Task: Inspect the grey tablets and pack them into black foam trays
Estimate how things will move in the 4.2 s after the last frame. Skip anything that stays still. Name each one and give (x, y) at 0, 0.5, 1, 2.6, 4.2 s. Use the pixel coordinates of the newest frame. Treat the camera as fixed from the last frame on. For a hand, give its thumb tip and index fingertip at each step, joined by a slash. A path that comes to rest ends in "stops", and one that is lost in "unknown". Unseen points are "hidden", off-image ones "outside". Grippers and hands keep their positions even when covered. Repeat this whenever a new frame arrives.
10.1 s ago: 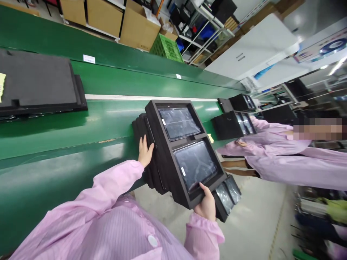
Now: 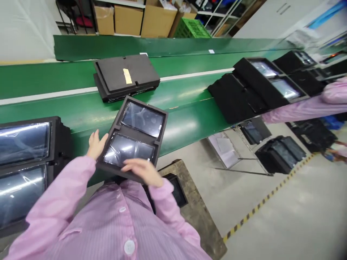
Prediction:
black foam tray with tablets: (135, 137) (137, 140) (135, 128) (139, 126) (139, 134)
left hand: (106, 136)/(97, 132) (105, 163)/(114, 160) (92, 139)/(103, 139) unknown

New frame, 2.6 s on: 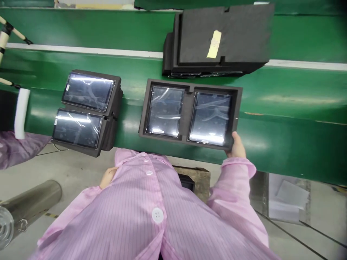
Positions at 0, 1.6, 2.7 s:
black foam tray with tablets: (188, 116) (188, 125) (196, 125)
right hand: (231, 133)/(226, 133) (232, 136)/(226, 138) (177, 119)/(176, 108)

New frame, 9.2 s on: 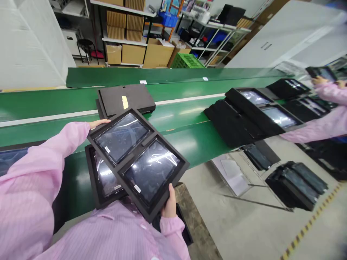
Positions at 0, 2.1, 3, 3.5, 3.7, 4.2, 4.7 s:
grey tablet: (121, 137) hidden (114, 165) (115, 164) (115, 162) (111, 152) (113, 163)

